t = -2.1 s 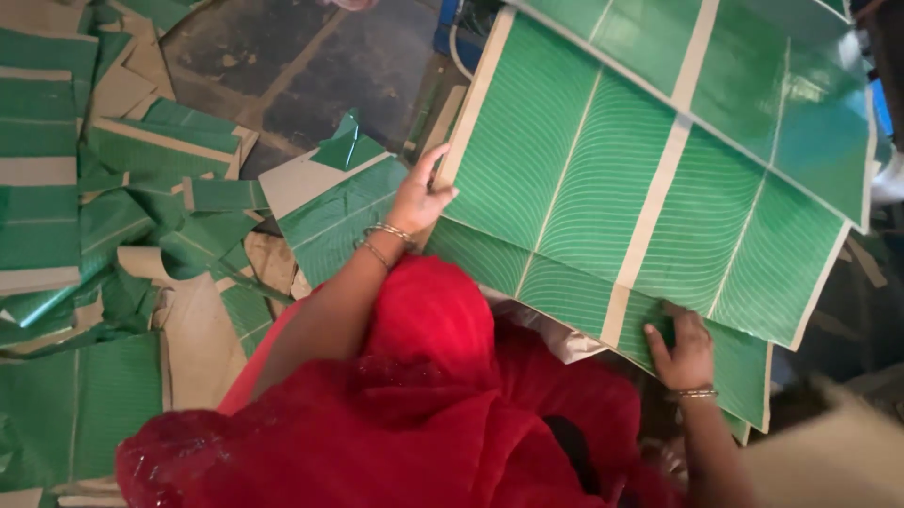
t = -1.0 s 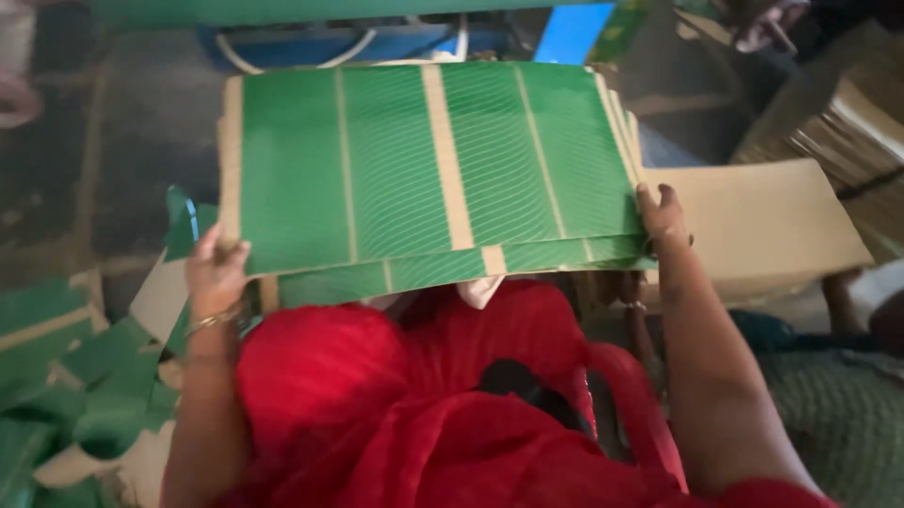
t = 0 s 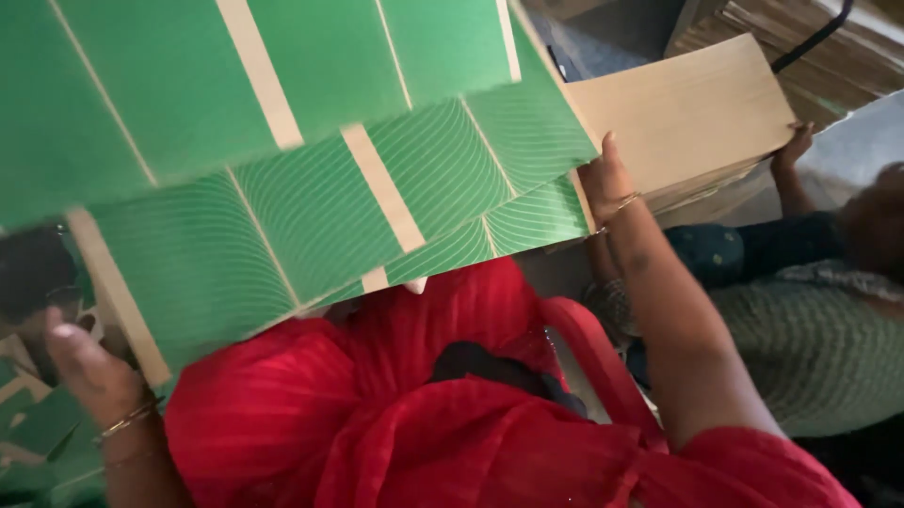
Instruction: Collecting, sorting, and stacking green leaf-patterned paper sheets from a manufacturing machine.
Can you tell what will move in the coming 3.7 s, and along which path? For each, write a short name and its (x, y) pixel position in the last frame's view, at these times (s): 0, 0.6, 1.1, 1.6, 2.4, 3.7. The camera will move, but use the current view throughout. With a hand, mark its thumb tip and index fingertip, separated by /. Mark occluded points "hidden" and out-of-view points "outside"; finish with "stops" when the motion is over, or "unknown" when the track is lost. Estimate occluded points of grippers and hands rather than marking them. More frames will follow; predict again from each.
stack of green leaf-patterned sheets: (353, 226) (330, 159) (323, 191) (338, 229) (349, 199) (311, 225)
left hand: (63, 334)/(59, 311) outside/(2, 353) (144, 309)/(89, 310) (102, 319)/(56, 325) (209, 295)/(116, 259) (256, 367)/(226, 261)
right hand: (603, 131)/(558, 134) (587, 142)/(575, 138) (506, 280)/(466, 228) (482, 263)/(457, 193) (470, 251)/(462, 186) (558, 218)/(584, 199)

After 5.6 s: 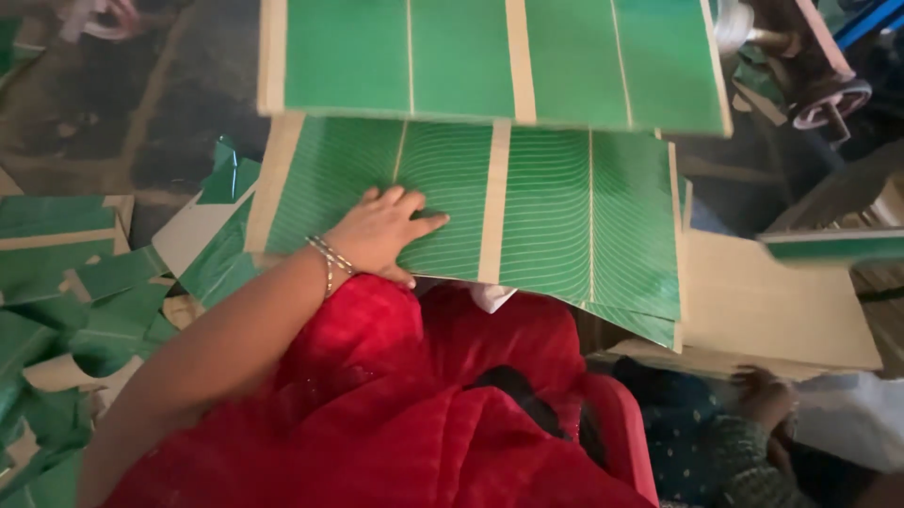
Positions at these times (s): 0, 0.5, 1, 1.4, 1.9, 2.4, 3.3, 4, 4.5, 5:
stack of green leaf-patterned sheets: (480, 219) (482, 214) (460, 191) (460, 191) (460, 191) (481, 232) (485, 219) (485, 237) (479, 178) (458, 202)
green leaf-patterned paper sheet: hidden hidden (467, 120) (495, 192) (491, 187) hidden hidden hidden hidden hidden
left hand: (404, 291)/(442, 220) (417, 288)/(447, 213) (212, 138)/(252, 157) (323, 195)/(284, 151) (308, 147)/(277, 130) (244, 153)/(241, 138) (252, 183)/(231, 157) (252, 152)/(269, 183) (246, 159)/(213, 130) (291, 281)/(322, 204)

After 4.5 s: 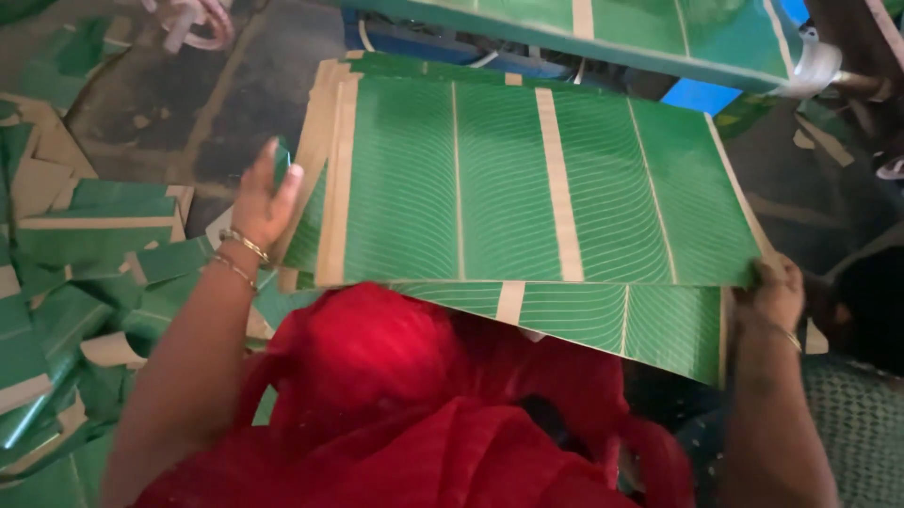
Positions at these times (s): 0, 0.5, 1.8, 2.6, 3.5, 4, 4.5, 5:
stack of green leaf-patterned sheets: (523, 205) (499, 229) (529, 212) (553, 240) (555, 203) (549, 201) (549, 196) (544, 215)
left hand: (298, 172)/(271, 140) (329, 293)/(366, 221) (357, 209)/(319, 163) outside outside outside/(774, 476) (345, 193)/(302, 176) (330, 198)/(295, 174)
right hand: (762, 262)/(773, 251) (620, 345)/(658, 291) (666, 294)/(715, 272) (584, 305)/(626, 259) (574, 300)/(608, 251) (570, 285)/(604, 237) (592, 277)/(631, 225) (549, 296)/(588, 238)

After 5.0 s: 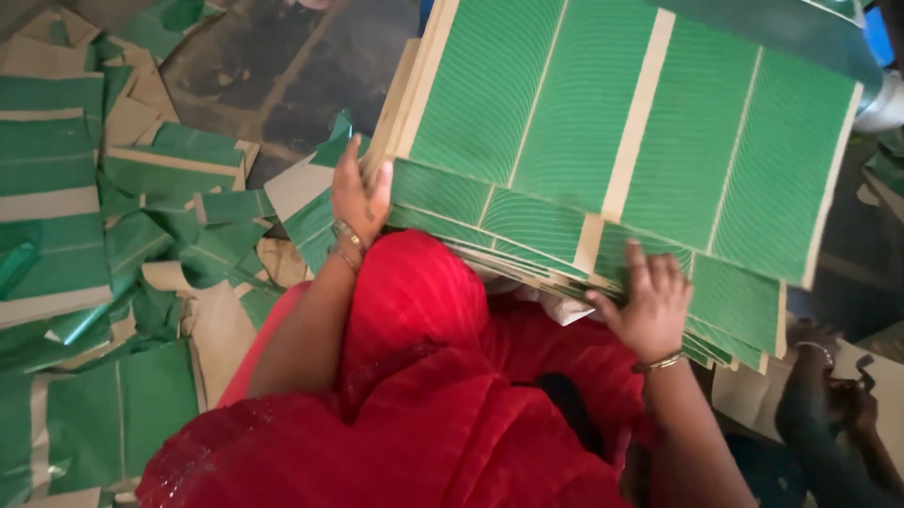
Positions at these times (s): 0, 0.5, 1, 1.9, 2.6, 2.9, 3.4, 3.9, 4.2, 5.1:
stack of green leaf-patterned sheets: (593, 212) (592, 187) (590, 206) (597, 181) (578, 215) (580, 189) (587, 185) (579, 208) (576, 187) (589, 187)
left hand: (386, 165)/(355, 138) (397, 179)/(378, 149) (388, 179)/(380, 147) (402, 178)/(376, 137) (402, 178)/(382, 156) (394, 177)/(391, 156) (376, 168)/(367, 138) (380, 168)/(373, 168) (358, 167)/(344, 136) (373, 167)/(367, 137)
right hand: (586, 293)/(636, 241) (600, 292)/(643, 242) (617, 294)/(656, 248) (614, 286)/(665, 240) (614, 285)/(665, 241) (613, 292)/(655, 243) (620, 282)/(666, 242) stops

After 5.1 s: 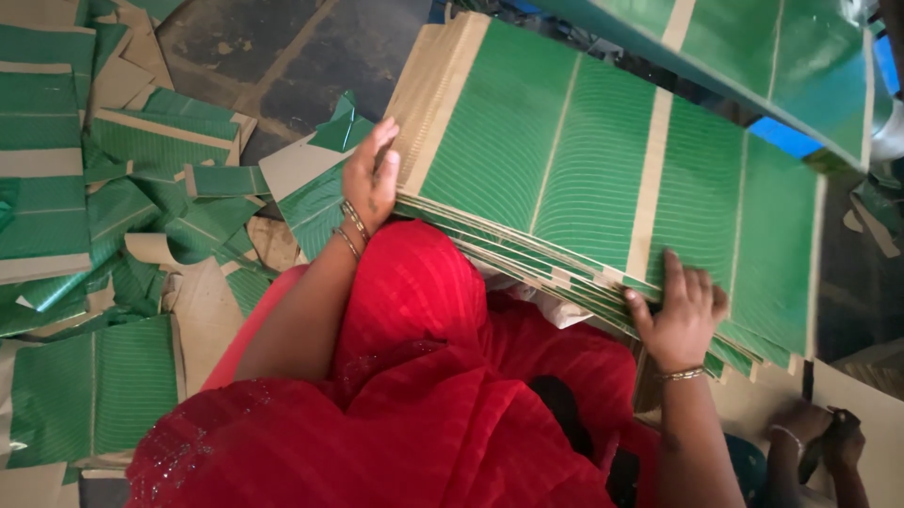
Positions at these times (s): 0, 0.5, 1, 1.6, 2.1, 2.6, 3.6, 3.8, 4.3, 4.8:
left hand: (392, 149)/(388, 117) (370, 144)/(359, 113) (391, 141)/(384, 127) (388, 144)/(391, 130) (383, 145)/(388, 128) (374, 143)/(348, 100) (385, 150)/(381, 114) (379, 148)/(373, 112) (385, 146)/(385, 128) (383, 147)/(382, 119)
right hand: (624, 290)/(672, 251) (620, 289)/(674, 250) (630, 282)/(676, 250) (616, 289)/(654, 246) (625, 284)/(669, 248) (633, 280)/(683, 247) (632, 283)/(670, 250) (627, 287)/(672, 251) (634, 283)/(680, 251) (648, 282)/(693, 255)

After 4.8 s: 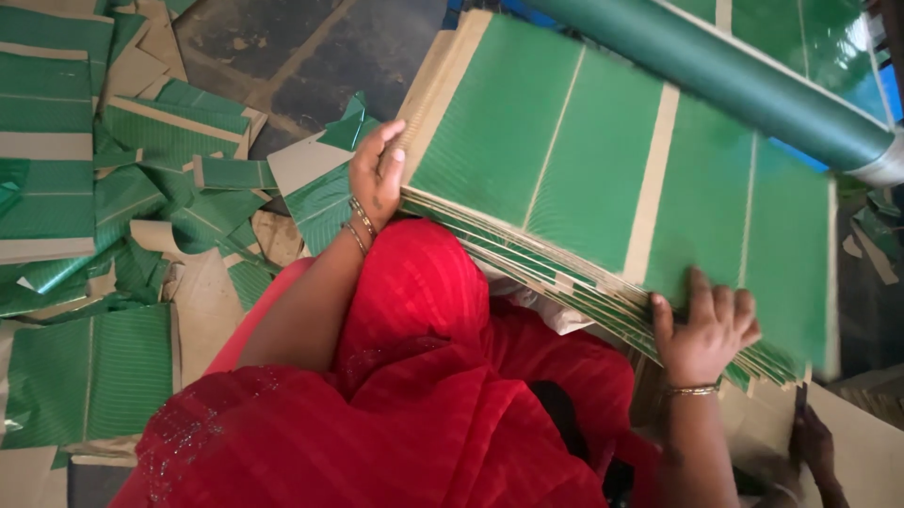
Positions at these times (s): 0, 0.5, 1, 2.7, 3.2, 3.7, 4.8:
stack of green leaf-patterned sheets: (614, 190) (609, 212) (617, 192) (623, 191) (623, 191) (623, 191) (656, 175)
green leaf-patterned paper sheet: hidden hidden hidden (787, 48) (686, 57) (661, 285) (704, 348)
right hand: (653, 295)/(698, 271) (650, 295)/(688, 265) (650, 296)/(692, 271) (692, 243)/(745, 217) (714, 142)/(698, 126) (681, 407)/(650, 350) (853, 465)/(829, 421)

